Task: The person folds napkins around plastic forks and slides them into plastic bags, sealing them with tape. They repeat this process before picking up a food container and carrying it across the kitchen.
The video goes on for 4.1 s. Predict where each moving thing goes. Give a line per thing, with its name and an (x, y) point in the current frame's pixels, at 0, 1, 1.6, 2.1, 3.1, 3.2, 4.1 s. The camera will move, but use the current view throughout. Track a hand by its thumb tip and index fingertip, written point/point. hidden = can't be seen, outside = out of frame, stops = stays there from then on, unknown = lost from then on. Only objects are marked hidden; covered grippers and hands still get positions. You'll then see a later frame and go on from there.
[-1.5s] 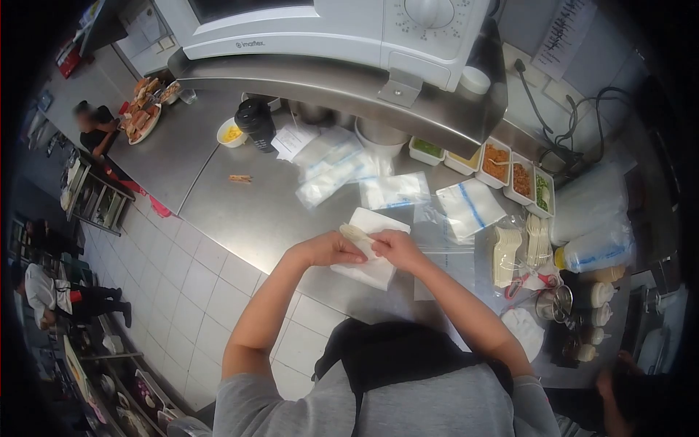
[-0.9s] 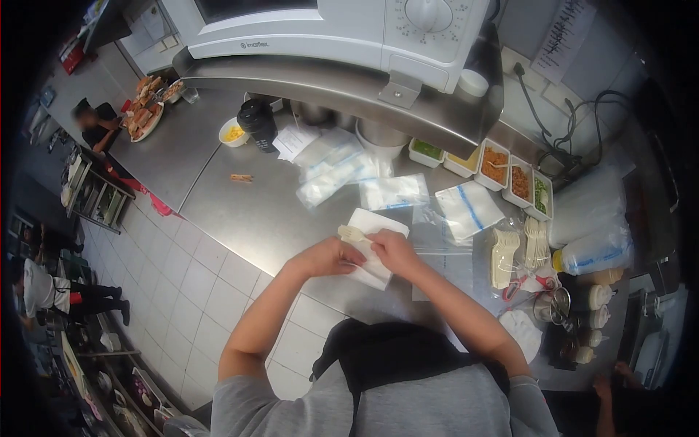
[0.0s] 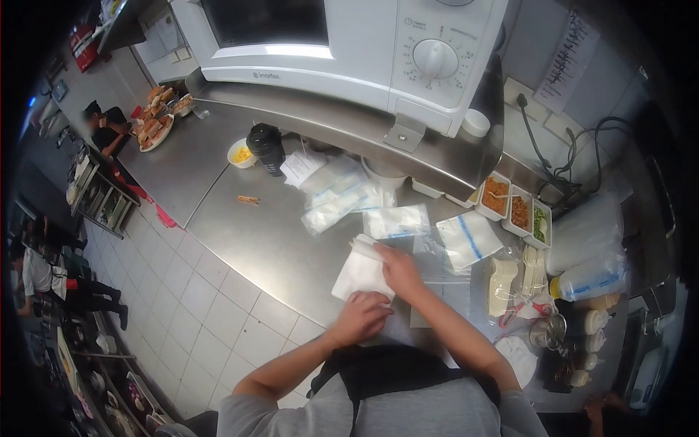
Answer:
white paper napkin: (370, 251) (380, 277) (402, 306) (516, 356) (518, 358) (512, 355) (484, 353)
cream plastic cutlery set: (366, 246) hidden hidden hidden (510, 344) (505, 339) hidden
clear plastic bag with blue print: (442, 283) (442, 283) (442, 283) (442, 283) (448, 286) (448, 286) (457, 306)
left hand: (378, 316)/(387, 311) (377, 279)/(377, 272) (400, 308)/(405, 300) (494, 340)/(498, 333) (460, 317)/(455, 314) (462, 304)/(456, 307) (479, 344)/(469, 337)
right hand: (388, 264)/(378, 247) (396, 285)/(395, 274) (415, 326)/(406, 321) (524, 378)/(519, 368) (524, 371)/(522, 364) (517, 365)/(514, 359) (489, 339)/(490, 340)

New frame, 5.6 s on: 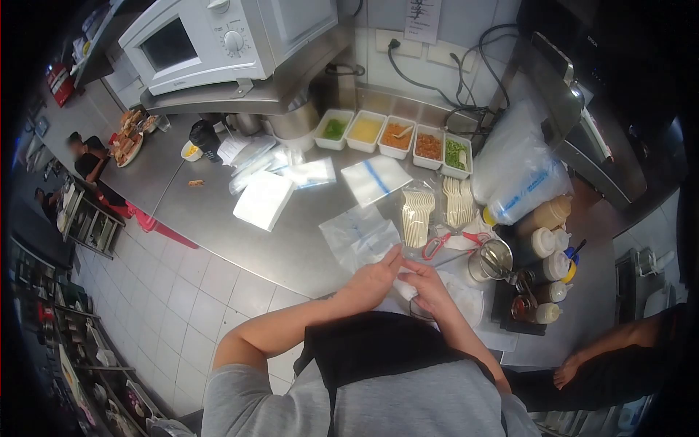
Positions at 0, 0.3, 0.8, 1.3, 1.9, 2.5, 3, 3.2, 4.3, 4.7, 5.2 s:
white paper napkin: (403, 286) (392, 259) (369, 240) (335, 266) (337, 265) (341, 265) (342, 265) (343, 266) (327, 259) (341, 262) (338, 270)
clear plastic bag with blue print: (360, 238) (367, 240) (387, 246) (355, 264) (351, 263) (352, 263) (352, 262) (353, 263) (350, 255) (354, 256) (357, 263)
left hand: (383, 279)/(397, 256) (389, 277)/(408, 242) (420, 316)/(451, 289) (320, 224)/(328, 234) (316, 219)/(327, 230) (313, 219)/(326, 230) (314, 218)/(325, 229) (314, 219)/(326, 230) (311, 216)/(324, 223) (350, 250)/(348, 223) (344, 256)/(332, 233)
right hand: (401, 277)/(394, 261) (403, 274)/(395, 253) (376, 254)/(371, 227) (354, 271)/(336, 261) (346, 268)/(344, 255) (352, 263)/(358, 257) (356, 268)/(356, 255) (358, 268)/(362, 256) (357, 262)/(339, 259) (359, 251)/(358, 230) (401, 260)/(420, 229)

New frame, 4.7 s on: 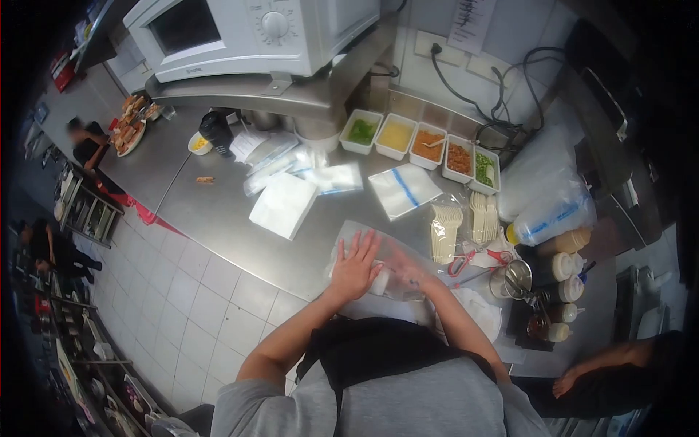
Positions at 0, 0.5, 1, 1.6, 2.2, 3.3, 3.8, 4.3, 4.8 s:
white paper napkin: (369, 277) (366, 286) (368, 288) (363, 282) (341, 241) (361, 256) (346, 257) (362, 275) (409, 262)
clear plastic bag with blue print: (378, 268) (382, 276) (374, 279) (372, 276) (362, 245) (372, 255) (376, 254) (376, 266) (402, 238)
left hand: (380, 266)/(379, 239) (373, 271)/(360, 246) (371, 253)/(362, 228) (363, 267)/(365, 251) (327, 275)/(329, 271) (351, 256)/(354, 239) (375, 264)/(377, 235) (364, 260)/(389, 249) (387, 263)/(406, 240)
right hand: (387, 267)/(385, 243) (431, 278)/(452, 248) (379, 275)/(388, 241) (391, 269)/(390, 251) (400, 267)/(403, 267) (408, 242)/(409, 236) (368, 266)/(387, 234) (408, 247)/(407, 240) (409, 242)/(404, 230)

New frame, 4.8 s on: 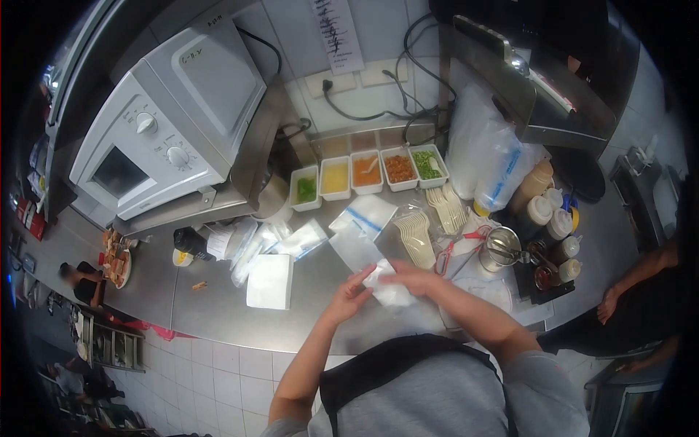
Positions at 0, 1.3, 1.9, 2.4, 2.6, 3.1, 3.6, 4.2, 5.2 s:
white paper napkin: (389, 285) (393, 300) (393, 296) (415, 289) (440, 291) (450, 276) (456, 278) (463, 244) (376, 232)
clear plastic bag with blue print: (374, 268) (390, 291) (394, 291) (418, 284) (451, 284) (468, 270) (476, 271) (480, 240) (378, 231)
left hand: (370, 294)/(376, 268) (371, 276)/(373, 278) (373, 277)/(375, 269) (401, 284)/(405, 272) (415, 292)/(422, 286) (431, 281)/(430, 266) (439, 284)/(436, 269) (443, 262)/(435, 247) (372, 261)/(356, 245)
right hand: (380, 268)/(375, 259) (396, 268)/(396, 268) (403, 277)/(395, 276) (422, 279)/(417, 274) (446, 282)/(437, 277) (586, 246)/(586, 244) (580, 244)/(576, 245) (596, 252)/(591, 248) (387, 240)/(400, 223)

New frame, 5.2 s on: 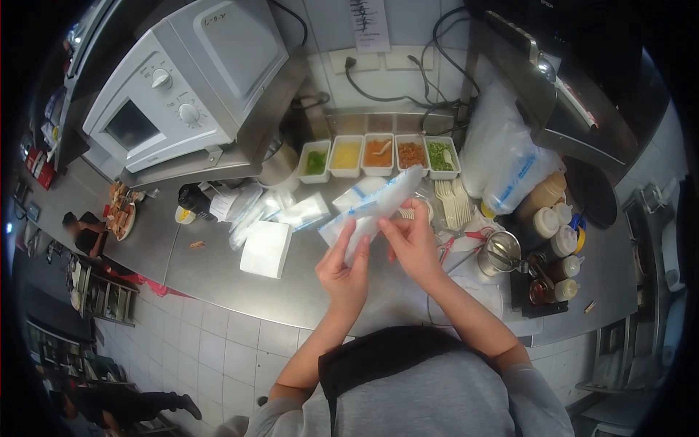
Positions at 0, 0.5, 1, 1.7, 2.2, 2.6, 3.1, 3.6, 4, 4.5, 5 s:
white paper napkin: (375, 212) (382, 225) (382, 261) (327, 283) (308, 274) (299, 268) hidden hidden hidden hidden hidden
clear plastic bag with blue print: (372, 209) (381, 223) (382, 261) (326, 283) (307, 274) (298, 268) (242, 211) (258, 208) (253, 214) stops
left hand: (366, 240)/(352, 221) (366, 238)/(306, 208) (374, 243)/(369, 239) (319, 264)/(315, 261) (298, 258)/(295, 256) (289, 248)/(288, 247) (240, 201)/(226, 191) (260, 208)/(251, 196) (352, 244)/(356, 234) (453, 244)/(463, 242) (459, 225)/(463, 220)
right hand: (384, 222)/(400, 208) (402, 233)/(408, 233) (400, 248)/(411, 245) (350, 276)/(356, 271) (323, 267)/(328, 264) (316, 259)/(320, 257) (402, 263)/(403, 258) (459, 300)/(462, 299) (427, 254)/(430, 251) (429, 259)/(434, 253) (429, 258)/(435, 254)

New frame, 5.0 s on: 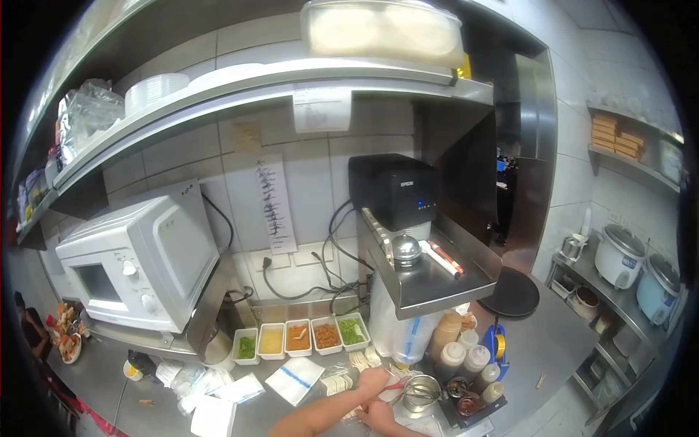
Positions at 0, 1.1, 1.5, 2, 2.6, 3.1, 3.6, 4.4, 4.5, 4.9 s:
stack of white napkins: (213, 417) (213, 417) (213, 417) (213, 417) (213, 417) (213, 417) (213, 417) (231, 418) (246, 420) (251, 425)
cream plastic cutlery set: (357, 412) (389, 424) (401, 428) (382, 416) (353, 425) (361, 428) (335, 436) (324, 427) (314, 425) (238, 413)
left hand: (379, 381)/(381, 376) (379, 388)/(383, 386) (374, 391)/(375, 389) (383, 425)/(383, 422) (345, 415)/(352, 408) (361, 421)/(360, 410) (317, 420)/(328, 424) (219, 424)/(203, 415) (237, 430)/(221, 419) outside/(249, 435)
right hand: (357, 413)/(362, 409) outside/(398, 432) (402, 434)/(394, 428) (389, 412)/(387, 421) (349, 436)/(346, 420) outside outside outside/(324, 433) outside/(317, 428) (256, 423)/(247, 416)

